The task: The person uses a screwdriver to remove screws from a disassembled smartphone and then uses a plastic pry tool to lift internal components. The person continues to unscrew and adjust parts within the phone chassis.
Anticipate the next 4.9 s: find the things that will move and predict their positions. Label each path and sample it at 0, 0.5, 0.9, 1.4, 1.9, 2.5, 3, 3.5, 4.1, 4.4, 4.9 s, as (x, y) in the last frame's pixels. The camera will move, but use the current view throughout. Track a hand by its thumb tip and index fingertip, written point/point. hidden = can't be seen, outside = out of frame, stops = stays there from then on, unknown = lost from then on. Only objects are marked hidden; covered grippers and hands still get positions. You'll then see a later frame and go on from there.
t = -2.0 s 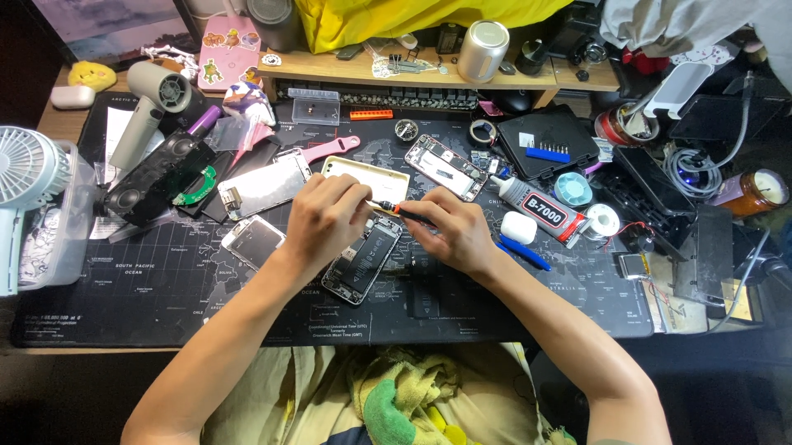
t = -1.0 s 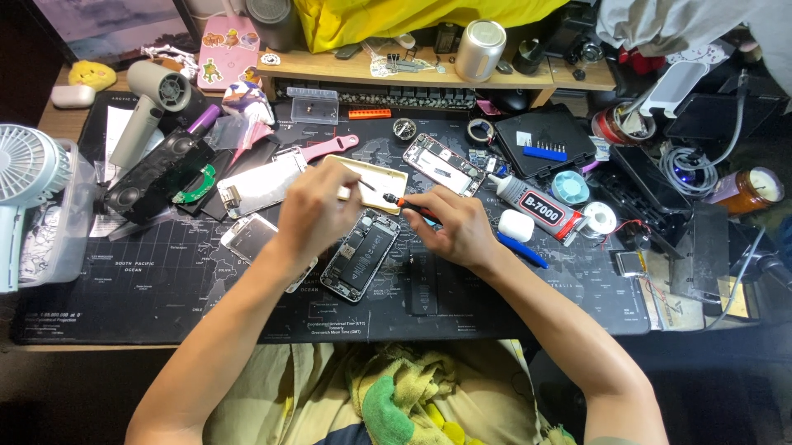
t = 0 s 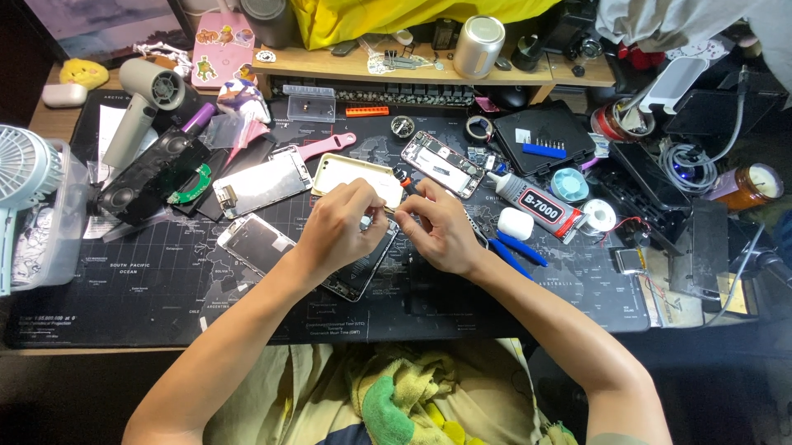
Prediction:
black and orange screwdriver: (410, 187) (424, 188) (419, 178) (412, 186) (409, 198) (407, 199) (407, 205) (419, 204) (426, 200) (424, 193) (439, 183)
open phone chassis with black battery: (360, 262) (360, 262) (360, 262) (360, 262) (360, 262) (360, 262) (360, 262) (360, 262) (360, 262) (359, 262) (377, 253)
left hand: (378, 208)/(380, 209) (216, 121)/(229, 134) (274, 134)/(274, 128) (367, 182)/(367, 170) (376, 197)/(380, 196) (359, 181)/(370, 178) (358, 194)/(368, 193) (277, 172)/(290, 173) (353, 249)/(337, 231) (373, 287)/(329, 235) (374, 279)/(375, 226)
right hand: (399, 212)/(398, 220) (403, 211)/(405, 209) (398, 209)/(400, 203) (394, 202)/(394, 202) (394, 206)/(386, 198) (404, 204)/(386, 180) (405, 206)/(387, 194) (423, 203)/(407, 185) (422, 199)/(414, 184) (419, 192)/(408, 179) (433, 183)/(428, 173)

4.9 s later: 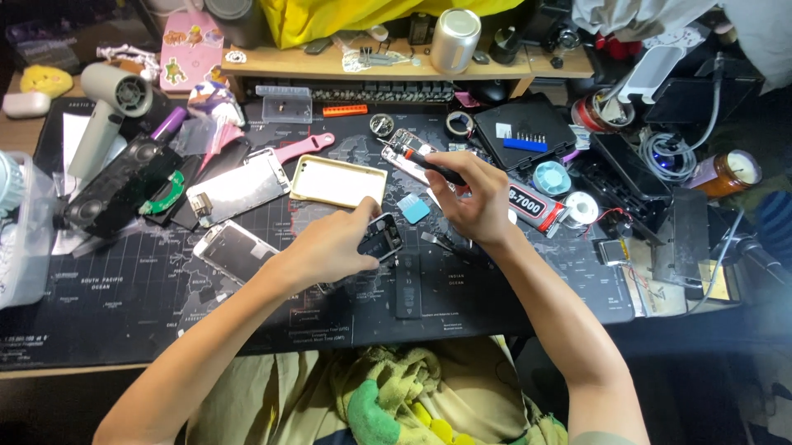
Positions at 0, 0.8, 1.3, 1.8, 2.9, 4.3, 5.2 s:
black and orange screwdriver: (436, 168) (415, 180) (407, 179) (414, 159) (427, 198) stops
open phone chassis with black battery: (375, 242) (336, 189) (338, 190) (300, 164) (334, 207) (355, 220) (357, 231)
curved metal tweezers: hidden hidden hidden hidden (452, 181) (420, 207) (413, 212)
left hand: (373, 269)/(371, 216) (355, 194)/(341, 148) (350, 196)/(345, 154) (311, 161)/(296, 134) (353, 198)/(348, 170) (381, 221)/(390, 176) (383, 230)/(399, 191)
right hand: (428, 169)/(424, 159) (417, 196)/(413, 191) (413, 192)/(406, 187) (419, 175)/(412, 155) (447, 164)/(448, 166) (412, 213)/(413, 207) (402, 218)/(414, 211)

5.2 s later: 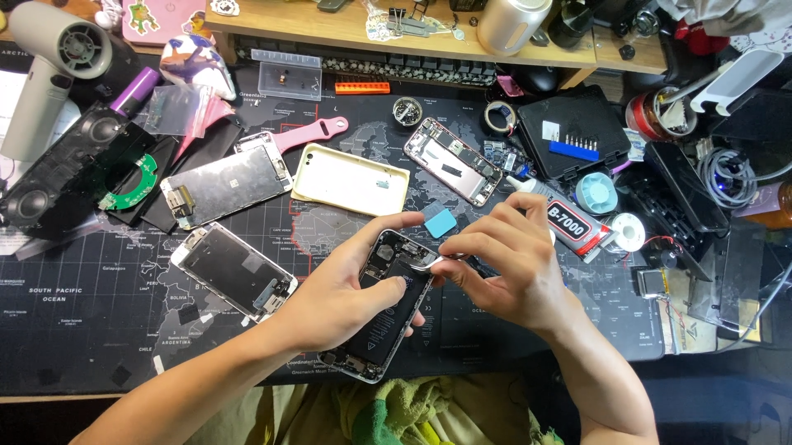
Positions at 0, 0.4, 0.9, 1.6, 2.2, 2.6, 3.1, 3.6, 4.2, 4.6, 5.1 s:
left hand: (406, 278)/(426, 220) (406, 279)/(426, 220) (401, 274)/(421, 213) (403, 276)/(422, 214) (401, 270)/(419, 208) (401, 270)/(419, 209) (401, 272)/(420, 210) (398, 271)/(416, 206) stops

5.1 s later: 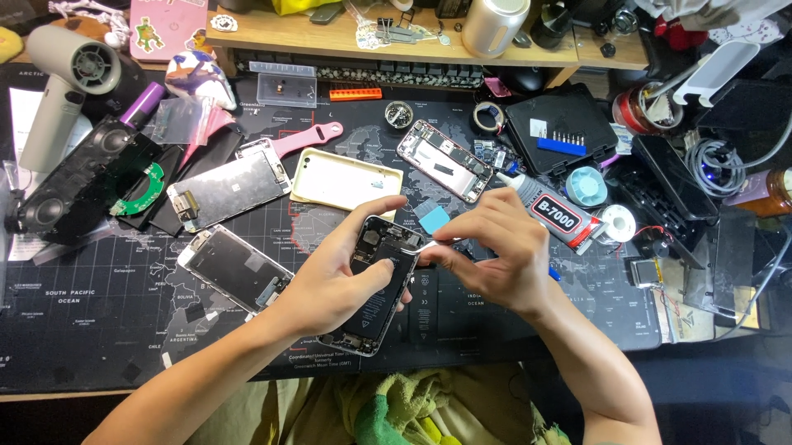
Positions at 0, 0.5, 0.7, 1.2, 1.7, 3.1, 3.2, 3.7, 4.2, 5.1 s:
open phone chassis with black battery: (370, 286) (369, 286) (369, 286) (368, 287) (368, 284) (371, 283) (371, 282) (371, 279) (367, 272) (366, 261)
curved metal tweezers: (434, 242) (433, 245) (431, 244) (427, 244) (426, 240) (425, 239) (426, 238) (432, 234) (429, 229) (421, 233)
left hand: (391, 263)/(407, 200) (388, 262)/(404, 199) (390, 262)/(404, 199) (387, 263)/(402, 200) (387, 261)/(401, 199) (389, 261)/(404, 199) (387, 261)/(403, 197) (387, 257)/(403, 195) (382, 254)/(395, 194) (385, 246)/(395, 196)
right hand: (419, 256)/(440, 241) (414, 257)/(436, 244) (412, 255)/(433, 245) (409, 256)/(428, 245) (408, 254)/(426, 240) (406, 254)/(424, 241) (406, 252)/(424, 237) (413, 248)/(425, 234) (411, 235)/(423, 227) (399, 249)/(414, 231)

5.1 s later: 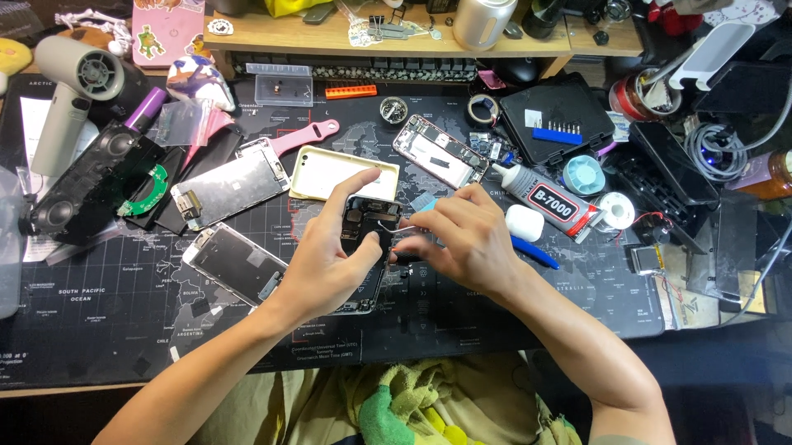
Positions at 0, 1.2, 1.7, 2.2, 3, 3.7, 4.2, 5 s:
black and orange screwdriver: (406, 257) (406, 257) (406, 257) (406, 257) (406, 257) (380, 260) (426, 227) (423, 230)
open phone chassis with black battery: (363, 255) (362, 254) (358, 250) (357, 246) (332, 223) (328, 212) (344, 229) (349, 233)
curved metal tweezers: (417, 226) (417, 234) (417, 231) (418, 234) (443, 227) (431, 237) (420, 247) (420, 247)
left hand: (381, 239)/(390, 190) (379, 229)/(385, 192) (375, 224)/(379, 191) (372, 223)/(375, 193) (349, 198)/(343, 168) (343, 179)/(335, 146) (335, 192)/(356, 163) (345, 195)/(367, 168)
right hand: (395, 242)/(411, 224) (398, 236)/(406, 226) (402, 230)/(404, 220) (406, 231)/(409, 226) (422, 227)/(428, 214) (384, 248)/(389, 235) (433, 207)/(431, 195) (420, 217)/(415, 206)

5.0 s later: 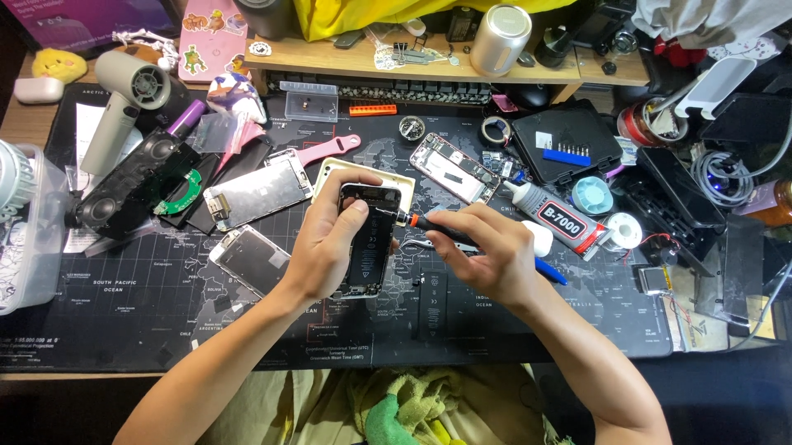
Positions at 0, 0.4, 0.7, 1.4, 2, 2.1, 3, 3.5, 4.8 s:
left hand: (362, 205)/(384, 181) (362, 202)/(383, 180) (359, 201)/(376, 180) (356, 194)/(373, 177) (353, 196)/(374, 176) (354, 196)/(375, 177) (358, 193)/(379, 174) (355, 193)/(376, 174) (352, 191)/(373, 174)
right hand: (431, 229)/(427, 218) (425, 231)/(422, 218) (425, 229)/(416, 220) (422, 231)/(415, 211) (429, 232)/(414, 221) (428, 232)/(413, 221) (415, 229)/(412, 211) (412, 234)/(413, 204) (414, 231)/(418, 211)

